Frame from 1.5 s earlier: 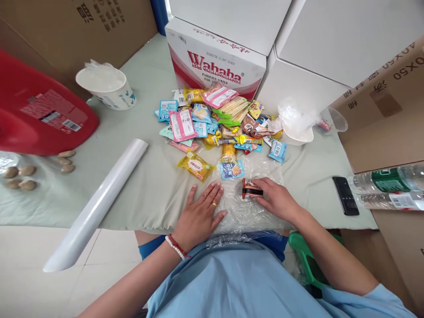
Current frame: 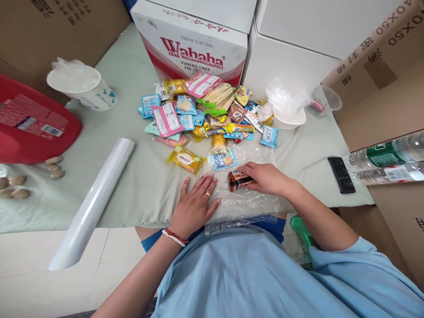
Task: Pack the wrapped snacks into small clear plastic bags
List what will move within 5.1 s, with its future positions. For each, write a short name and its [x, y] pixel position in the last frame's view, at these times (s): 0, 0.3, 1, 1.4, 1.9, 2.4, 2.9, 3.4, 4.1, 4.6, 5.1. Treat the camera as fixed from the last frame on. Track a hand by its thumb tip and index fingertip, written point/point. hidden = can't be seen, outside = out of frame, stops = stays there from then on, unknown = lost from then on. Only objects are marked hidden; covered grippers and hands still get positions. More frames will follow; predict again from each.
clear plastic wrap sheet: [244, 194] [244, 194] [244, 194] [241, 192] [245, 178] [243, 173] [262, 175] [260, 172] [260, 167] [261, 168] [261, 170]
left hand: [218, 199]/[219, 179] [218, 199]/[219, 179] [200, 207]/[213, 186] [201, 221]/[212, 217] [212, 179]/[206, 185] [208, 181]/[209, 177] [256, 190]/[261, 176] stops
right hand: [247, 187]/[236, 170] [245, 188]/[236, 174] [270, 187]/[259, 184] [268, 219]/[257, 211] [278, 183]/[273, 182] [275, 177]/[280, 159] [297, 174]/[296, 172] [278, 178]/[280, 173] [296, 175]/[291, 170] [294, 173]/[292, 173] [290, 169]/[289, 168]

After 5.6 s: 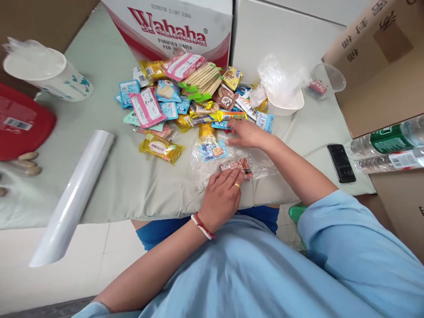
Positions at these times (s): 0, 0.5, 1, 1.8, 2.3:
brown wrapped snack bar: [239, 170] [231, 171] [223, 172] [218, 171] [230, 173]
brown wrapped snack bar: [238, 166] [232, 169] [223, 168] [218, 168] [229, 168]
clear plastic wrap sheet: [240, 163] [231, 170] [227, 172] [223, 170] [234, 171]
left hand: [239, 187]/[247, 174] [236, 185]/[246, 173] [185, 177]/[193, 179] [212, 174]/[212, 174] [225, 183]/[228, 169]
right hand: [229, 141]/[227, 129] [236, 164]/[226, 164] [228, 184]/[213, 184] [221, 183]/[213, 182] [243, 169]/[247, 157]

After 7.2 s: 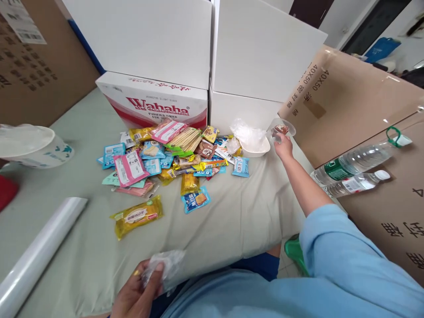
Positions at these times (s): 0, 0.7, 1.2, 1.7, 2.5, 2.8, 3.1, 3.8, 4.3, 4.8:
clear plastic wrap sheet: [164, 268] [162, 247] [171, 237] [175, 242] [181, 241] [188, 244] [214, 228] [213, 229] [199, 229] [209, 242]
left hand: [165, 263]/[162, 267] [159, 257]/[153, 250] [169, 243]/[169, 241] [161, 253]/[156, 234] [162, 246]/[160, 246] [185, 241]/[183, 247] [177, 251]/[172, 256] [189, 241]/[194, 246] [179, 246]/[176, 250] [205, 255]/[187, 227]
right hand: [275, 141]/[275, 134] [262, 152]/[258, 151] [228, 206]/[224, 203] [180, 244]/[189, 236] [198, 246]/[198, 245] [192, 250]/[202, 248] [223, 223]/[225, 226] [217, 236]/[218, 234] [227, 218]/[228, 218] [225, 223]/[229, 219]

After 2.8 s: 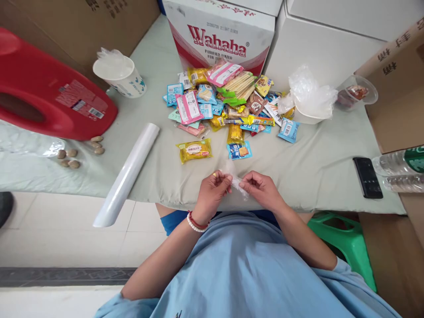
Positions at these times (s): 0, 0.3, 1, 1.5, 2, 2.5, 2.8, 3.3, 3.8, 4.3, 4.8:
clear plastic wrap sheet: [235, 179] [256, 175] [257, 175] [244, 171] [257, 181] [267, 178] [265, 180] [239, 173] [244, 183] [232, 172] [234, 184]
left hand: [234, 176]/[229, 181] [228, 181]/[220, 184] [239, 176]/[238, 183] [229, 178]/[223, 181] [250, 191]/[235, 166] [231, 183]/[222, 180] [255, 181]/[247, 156] [231, 154]/[233, 159] [215, 159]/[212, 167] [221, 159]/[225, 168] [201, 160]/[200, 167]
right hand: [239, 184]/[244, 187] [267, 173]/[265, 178] [262, 180]/[260, 180] [274, 169]/[270, 171] [279, 168]/[276, 170] [318, 153]/[314, 156] [281, 164]/[275, 166] [256, 181]/[250, 174] [279, 167]/[278, 166] [259, 165]/[249, 179] [268, 168]/[271, 176]

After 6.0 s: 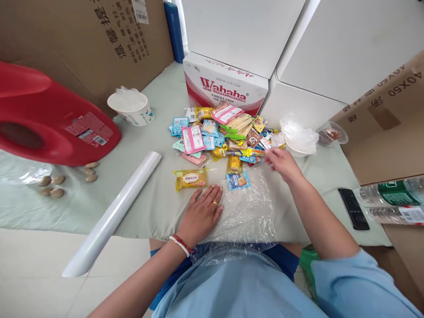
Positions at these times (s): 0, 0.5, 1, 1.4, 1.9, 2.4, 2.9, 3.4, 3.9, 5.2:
clear plastic wrap sheet: [240, 210] [240, 210] [240, 210] [240, 210] [240, 210] [240, 210] [240, 210] [240, 210] [240, 210] [232, 199]
green-edged biscuit stick packet: hidden [250, 134] [237, 130] [235, 127] [294, 192] [293, 192] [264, 196] [232, 204] [238, 203] [236, 203]
left hand: [222, 207]/[225, 191] [221, 206]/[224, 191] [221, 206]/[224, 191] [221, 206]/[223, 192] [222, 206]/[224, 191] [223, 206]/[225, 190] [221, 204]/[225, 191] [215, 202]/[223, 191] [210, 213]/[218, 196] [197, 197]/[193, 199]
right hand: [262, 150]/[264, 156] [250, 130]/[250, 129] [243, 122]/[245, 121] [236, 117]/[242, 121] [295, 197]/[293, 184] [294, 200]/[296, 188] [266, 206]/[264, 187] [238, 215]/[233, 200] [246, 211]/[237, 197] [266, 193]/[265, 196]

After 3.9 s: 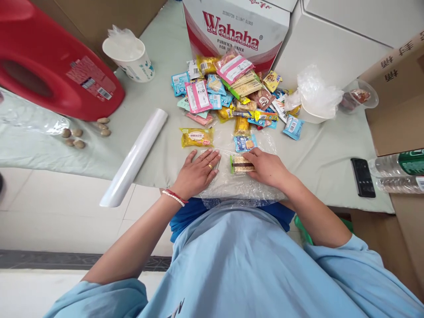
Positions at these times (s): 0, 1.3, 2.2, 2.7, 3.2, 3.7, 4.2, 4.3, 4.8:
clear plastic wrap sheet: [237, 179] [237, 162] [240, 162] [246, 165] [240, 166] [239, 168] [253, 163] stops
green-edged biscuit stick packet: [244, 164] [241, 164] [243, 164] [243, 164] [240, 165] [241, 165] [245, 160] [245, 161] [252, 162]
left hand: [217, 171]/[223, 157] [203, 156]/[199, 158] [237, 169]/[239, 161] [227, 167]/[232, 170] [208, 161]/[216, 165] [210, 167]/[206, 163] [240, 167]/[248, 164] [240, 170]/[248, 165] [242, 165]/[245, 164]
right hand: [250, 172]/[243, 159] [272, 156]/[270, 159] [241, 141]/[239, 143] [243, 174]/[230, 172] [238, 174]/[235, 175] [237, 178]/[228, 176] [251, 182]/[235, 177] [266, 180]/[252, 177] [268, 159]/[270, 160]

